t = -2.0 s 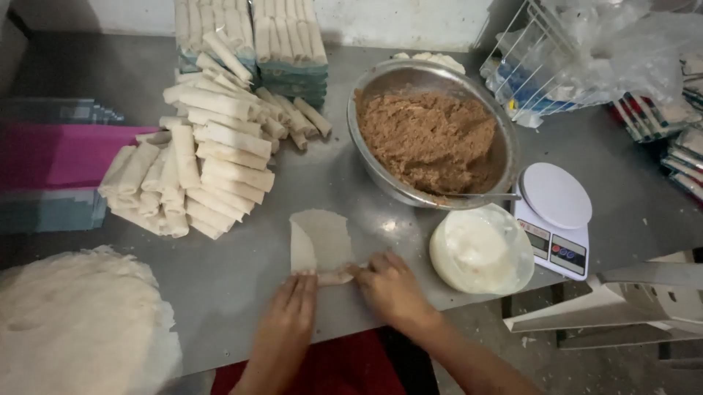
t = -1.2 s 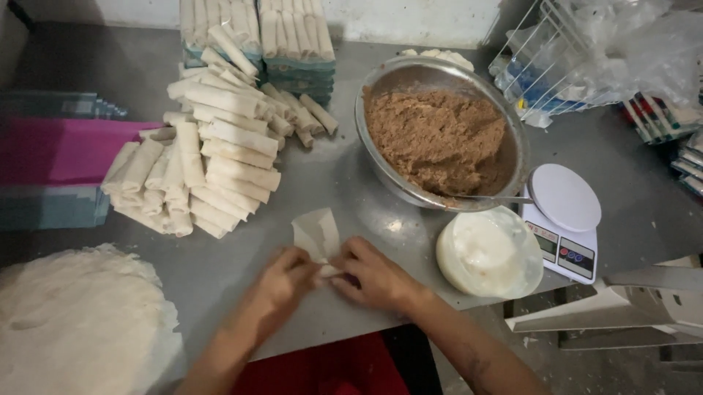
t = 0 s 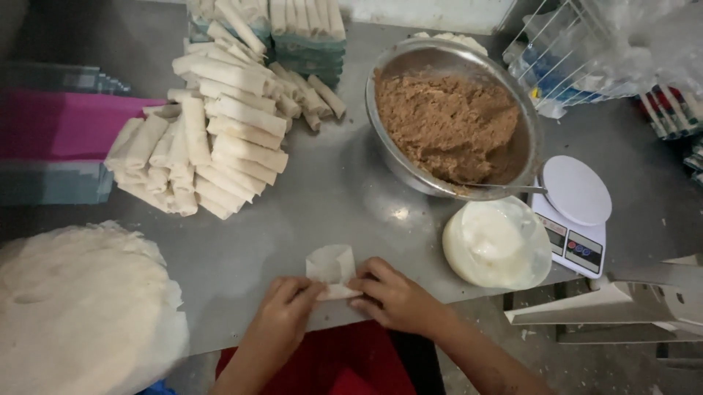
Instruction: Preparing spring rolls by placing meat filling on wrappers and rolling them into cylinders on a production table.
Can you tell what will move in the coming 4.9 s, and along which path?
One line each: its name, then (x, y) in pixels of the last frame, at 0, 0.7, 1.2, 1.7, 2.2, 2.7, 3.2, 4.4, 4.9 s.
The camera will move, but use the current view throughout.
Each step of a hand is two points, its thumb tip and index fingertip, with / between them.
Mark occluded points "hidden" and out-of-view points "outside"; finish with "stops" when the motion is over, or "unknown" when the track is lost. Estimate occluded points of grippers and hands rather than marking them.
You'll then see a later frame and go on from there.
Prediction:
spring roll (wrapper rolled around filling): (333, 276) (334, 270) (334, 266) (329, 270) (332, 271) (332, 274) (324, 272) (308, 240) (241, 96)
left hand: (310, 300)/(322, 284) (307, 275)/(321, 266) (311, 297)/(317, 280) (305, 297)/(310, 304) (305, 298)/(307, 309) (308, 301)/(308, 310) (306, 299)/(306, 310) (277, 296)/(292, 289) (291, 331)/(280, 306)
right hand: (352, 303)/(349, 286) (362, 264)/(346, 262) (446, 245)/(475, 211) (334, 299)/(322, 252) (352, 301)/(338, 261) (359, 307)/(345, 258) (332, 292)/(322, 267) (324, 247)/(306, 235) (252, 114)/(250, 95)

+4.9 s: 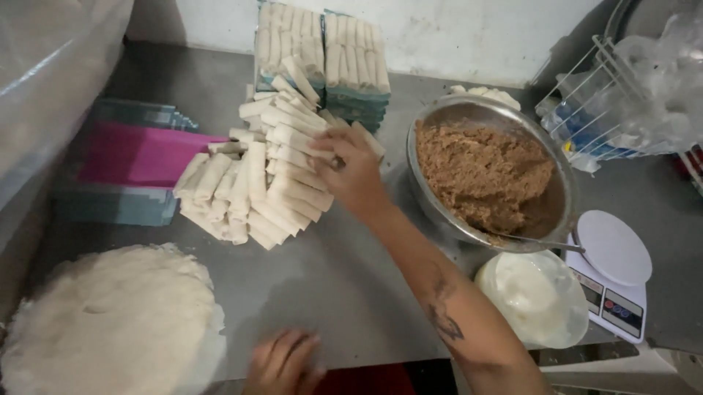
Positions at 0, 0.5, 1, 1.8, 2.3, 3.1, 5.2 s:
spring roll (wrapper rolled around filling): hidden (286, 372) (356, 303) (353, 305) (353, 305) (352, 298) (354, 288)
metal fork: (543, 242) (543, 242) (543, 242) (525, 221) (510, 219) (412, 333) hidden
left hand: (323, 367)/(314, 340) (264, 393)/(282, 362) (348, 353)/(364, 343) (358, 368)/(364, 358) (353, 372)/(364, 359) (364, 353)/(360, 351) (357, 316)/(361, 312)
right hand: (311, 159)/(312, 143) outside/(276, 362) (427, 314)/(413, 311) (565, 228)/(546, 221) (552, 241)/(533, 223) (454, 343)/(430, 339) (430, 281)/(425, 272)

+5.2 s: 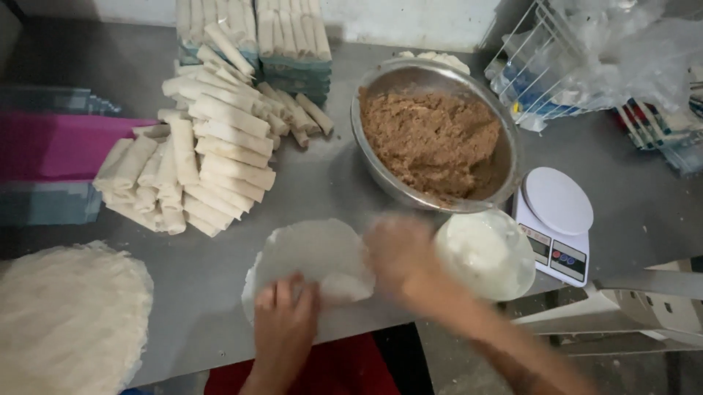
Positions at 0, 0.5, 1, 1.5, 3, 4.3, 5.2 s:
spring roll (wrapper rolled around filling): (310, 267) (307, 271) (309, 267) (325, 261) (310, 250) (320, 300) (320, 277)
left hand: (311, 293)/(315, 289) (305, 322)/(318, 300) (300, 311)/(293, 296) (307, 311)/(316, 284) (285, 275)/(304, 250) (315, 334)/(310, 333) (306, 303)/(309, 265)
right hand: (380, 250)/(375, 242) (341, 303)/(342, 299) (348, 290)/(348, 283) (361, 294)/(346, 278) (328, 264)/(320, 253) (331, 341)/(314, 284) (331, 285)/(324, 275)

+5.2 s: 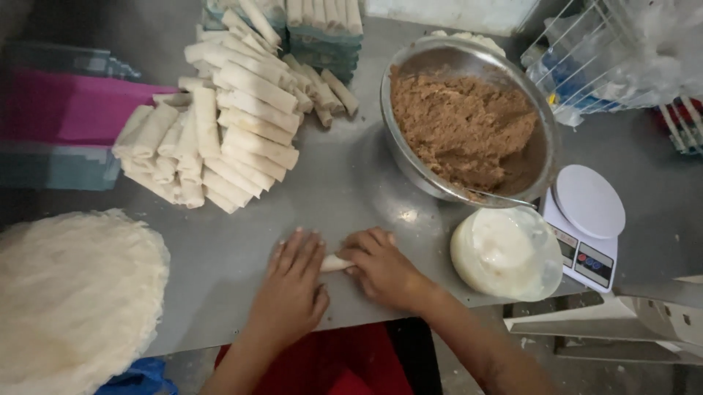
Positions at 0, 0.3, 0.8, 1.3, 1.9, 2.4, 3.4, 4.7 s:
spring roll (wrapper rolled around filling): (336, 262) (338, 263) (242, 61) (249, 61) stops
thin round spring roll wrapper: hidden hidden hidden hidden (267, 275) (303, 270) (283, 276) (264, 340)
spare round wrapper sheets: hidden hidden hidden hidden (278, 265) (312, 264) (326, 258) hidden
left hand: (320, 287)/(326, 249) (307, 291)/(321, 269) (210, 275)/(203, 251) (151, 284)/(131, 283) (176, 303)/(215, 271) (263, 299)/(248, 271) (265, 267)/(269, 259) (240, 303)/(233, 281)
right hand: (347, 271)/(340, 261) (340, 270)/(331, 257) (255, 75)/(264, 60) (264, 222)/(255, 206) (325, 254)/(338, 200) (329, 345)/(321, 328) (346, 253)/(346, 247) (289, 302)/(278, 291)

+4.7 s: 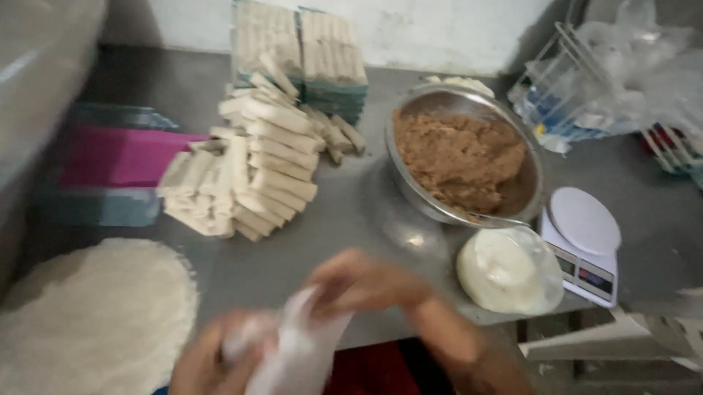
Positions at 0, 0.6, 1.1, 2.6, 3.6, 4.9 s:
thin round spring roll wrapper: (299, 346) (342, 286) (339, 291) stops
metal fork: (502, 219) (493, 209) (474, 90) (453, 123) hidden (395, 310)
left hand: (270, 322)/(262, 303) (338, 371)/(352, 330) (361, 330)/(358, 329) (367, 342)/(353, 342) (358, 342)/(356, 346) (353, 359)/(355, 349)
right hand: (316, 316)/(304, 308) (497, 237)/(483, 211) (482, 130)/(493, 131) (476, 126)/(465, 124) (472, 156)/(463, 149) (450, 307)/(425, 308)

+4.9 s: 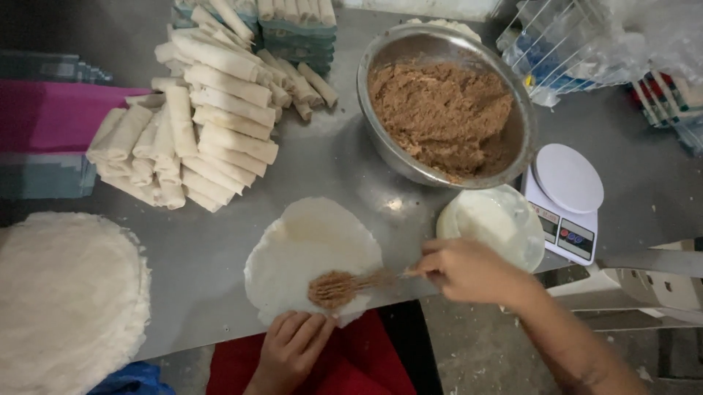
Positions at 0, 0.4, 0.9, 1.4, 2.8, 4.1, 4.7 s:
thin round spring roll wrapper: (313, 263) (313, 263) (313, 263) (314, 260) (322, 236) (332, 235) (332, 235)
metal fork: (373, 280) (378, 280) (392, 219) hidden (484, 178) stops
left hand: (331, 329)/(333, 321) (333, 329)/(336, 319) (335, 326)/(335, 318) (330, 318)/(333, 310) (299, 288)/(306, 263) (315, 270)/(315, 251) (318, 269)/(327, 259)
right hand: (430, 274)/(405, 277) (428, 273)/(401, 277) (432, 235)/(422, 223) (463, 163)/(456, 164) (360, 275)/(349, 259) (443, 308)/(424, 290) (419, 308)/(432, 310)

